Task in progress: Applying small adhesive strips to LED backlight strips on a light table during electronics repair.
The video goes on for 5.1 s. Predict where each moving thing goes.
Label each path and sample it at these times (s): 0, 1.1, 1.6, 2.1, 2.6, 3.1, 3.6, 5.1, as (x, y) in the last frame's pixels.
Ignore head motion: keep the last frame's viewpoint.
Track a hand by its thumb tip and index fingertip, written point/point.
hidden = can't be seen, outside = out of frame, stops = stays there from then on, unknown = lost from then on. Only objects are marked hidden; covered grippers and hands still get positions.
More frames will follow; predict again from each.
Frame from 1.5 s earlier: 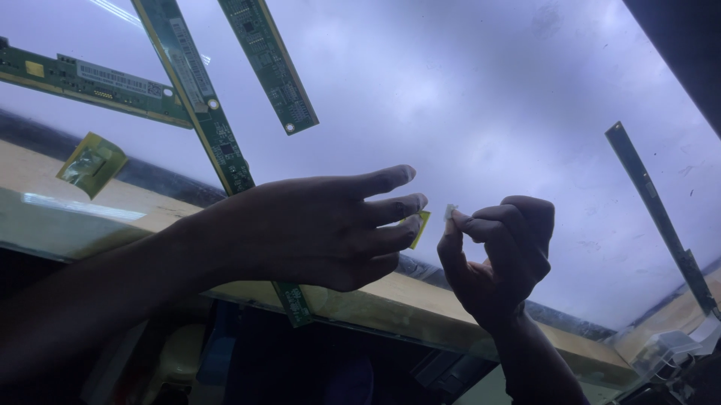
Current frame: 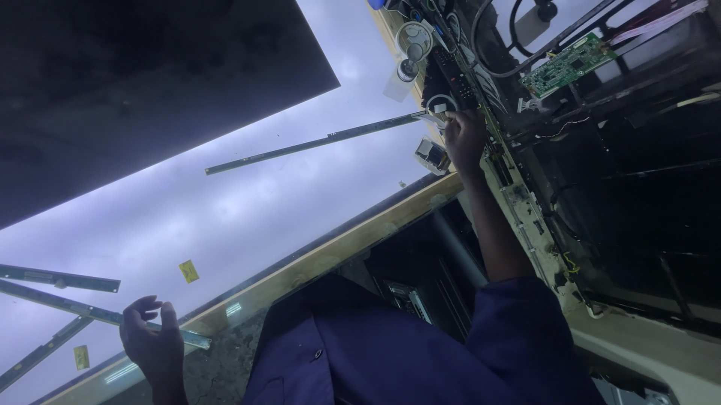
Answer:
small white cotton wad: (440, 110) (307, 278) (270, 337) (263, 333) (346, 212) (459, 171) (443, 186) hidden
left hand: (164, 307)/(155, 302) (305, 295)/(290, 278) (267, 347)/(257, 346) (255, 347)/(249, 353) (251, 319)/(238, 302) (321, 277)/(318, 266) (403, 174)/(407, 165) (243, 378)/(236, 381)
right hand: (451, 121)/(447, 113) (316, 261)/(309, 259) (281, 320)/(283, 313) (274, 312)/(275, 309) (347, 213)/(347, 205) (461, 169)/(461, 164) (447, 191)/(446, 181) (268, 333)/(258, 330)

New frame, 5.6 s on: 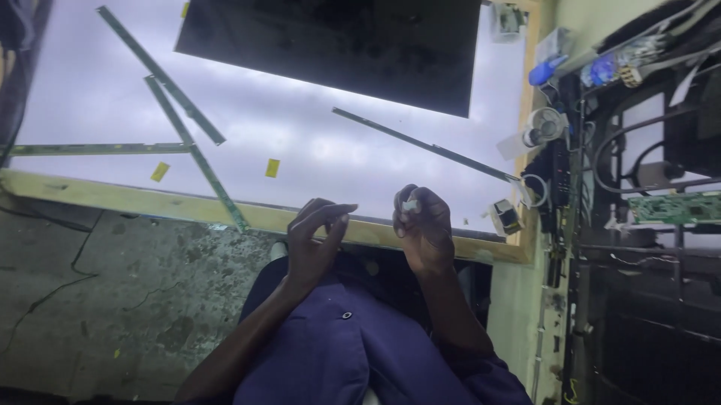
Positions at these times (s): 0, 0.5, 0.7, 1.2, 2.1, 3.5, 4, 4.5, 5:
small white cotton wad: (411, 206) (566, 144) (549, 132) (542, 133) (538, 137) hidden hidden hidden (275, 164)
left hand: (348, 215)/(354, 205) (286, 225)/(295, 217) (283, 222)/(291, 215) (280, 222)/(288, 214) (278, 203)/(286, 200) (256, 165)/(255, 163) stops
right hand: (409, 208)/(413, 206) (566, 141)/(565, 142) (551, 131)/(550, 132) (543, 132)/(547, 133) (543, 136)/(541, 132) (274, 166)/(278, 170) (273, 168)/(278, 170) (274, 166)/(276, 167) (277, 164)/(276, 164)

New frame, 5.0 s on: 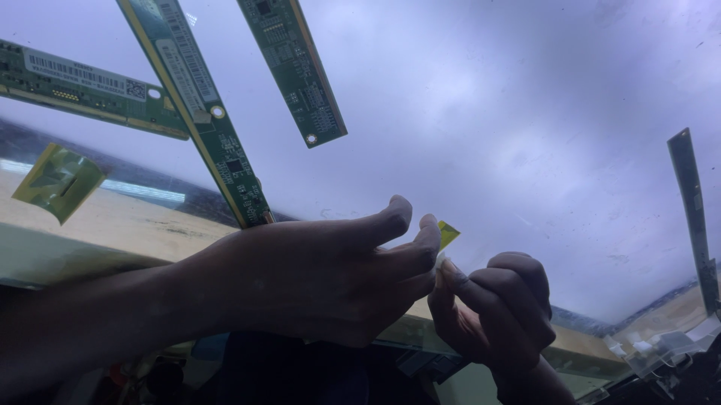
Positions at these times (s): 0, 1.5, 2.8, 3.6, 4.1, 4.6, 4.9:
small white cotton wad: (439, 261) (442, 265) (452, 249) (459, 239) (459, 236) (470, 242) (479, 244)
left hand: (393, 283)/(386, 259) (399, 289)/(411, 253) (410, 284)/(406, 255) (413, 282)/(422, 249) (415, 280)/(411, 251) (410, 266)/(415, 249) (408, 249)/(419, 248)
right hand: (446, 266)/(446, 270) (452, 264)/(454, 272) (454, 247)/(459, 263) (460, 239)/(463, 256) (463, 238)/(464, 252) (477, 238)/(478, 255) (486, 240)/(488, 255)

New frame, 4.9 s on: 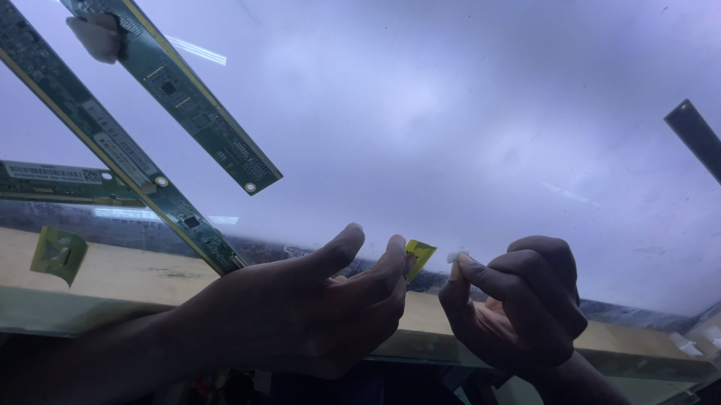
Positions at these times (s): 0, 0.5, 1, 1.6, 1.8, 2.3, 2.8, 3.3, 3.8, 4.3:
small yellow flexible chip film: (419, 258) (417, 252) (415, 253) (416, 253) (414, 252) (414, 254) (419, 262) (424, 271) (413, 280) (415, 287)
small white cotton wad: (455, 258) (438, 248) (442, 251) (443, 253) (435, 250) (433, 255) (458, 261) (467, 268) (475, 285) (488, 303)
left hand: (363, 276)/(385, 271) (377, 288)/(388, 267) (375, 297)/(391, 272) (369, 291)/(386, 268) (374, 294)/(384, 270) (364, 284)/(386, 271) (379, 295)/(385, 282) (402, 282)/(405, 265) (389, 286)/(392, 270) (405, 295)/(394, 285)
right hand: (463, 253)/(464, 269) (443, 248)/(448, 261) (449, 252)/(455, 267) (454, 250)/(454, 271) (437, 253)/(444, 264) (439, 262)/(444, 270) (466, 254)/(469, 274) (473, 259)/(483, 280) (480, 279)/(489, 300) (488, 298)/(493, 305)

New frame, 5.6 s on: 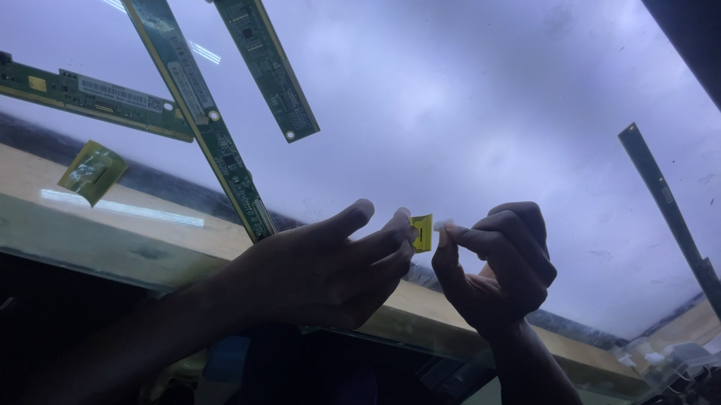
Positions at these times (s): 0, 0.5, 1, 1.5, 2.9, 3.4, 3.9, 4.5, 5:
small yellow flexible chip film: (420, 233) (419, 229) (420, 227) (421, 242) (421, 226) (414, 215) stops
small white cotton wad: (443, 226) (441, 219) (431, 248) (463, 253) (435, 251) (426, 248) (424, 238) (436, 234) (445, 223)
left hand: (391, 266)/(399, 239) (392, 261)/(392, 240) (393, 252)/(402, 234) (421, 271)/(402, 219) (397, 260)/(406, 229) (388, 258)/(398, 228) (391, 257)/(389, 232) (394, 256)/(418, 219) (389, 250)/(390, 227)
right hand: (450, 224)/(451, 241) (446, 216)/(450, 233) (437, 241)/(442, 262) (470, 250)/(475, 269) (439, 245)/(448, 262) (418, 244)/(424, 256) (420, 234)/(427, 248) (442, 227)/(442, 247) (454, 217)/(456, 240)

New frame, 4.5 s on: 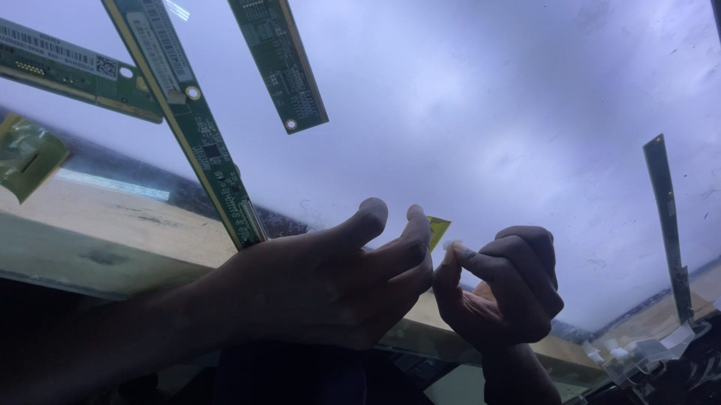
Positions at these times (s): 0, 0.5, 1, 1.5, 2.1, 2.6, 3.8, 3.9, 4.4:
small white cotton wad: (452, 246) (463, 235) (468, 225) (467, 227) (466, 241) (468, 229) (469, 228) (455, 221) (466, 230)
left hand: (414, 277)/(443, 235) (411, 271)/(409, 241) (412, 273)/(404, 244) (420, 269)/(419, 245) (416, 268)/(419, 245) (411, 257)/(407, 239) (407, 262)/(409, 236) (410, 271)/(412, 242) (420, 268)/(410, 252)
right hand: (459, 239)/(458, 261) (473, 229)/(474, 254) (478, 222)/(478, 251) (477, 223)/(476, 253) (473, 232)/(478, 256) (477, 222)/(481, 246) (475, 223)/(476, 243) (457, 221)/(465, 237) (468, 230)/(473, 245)

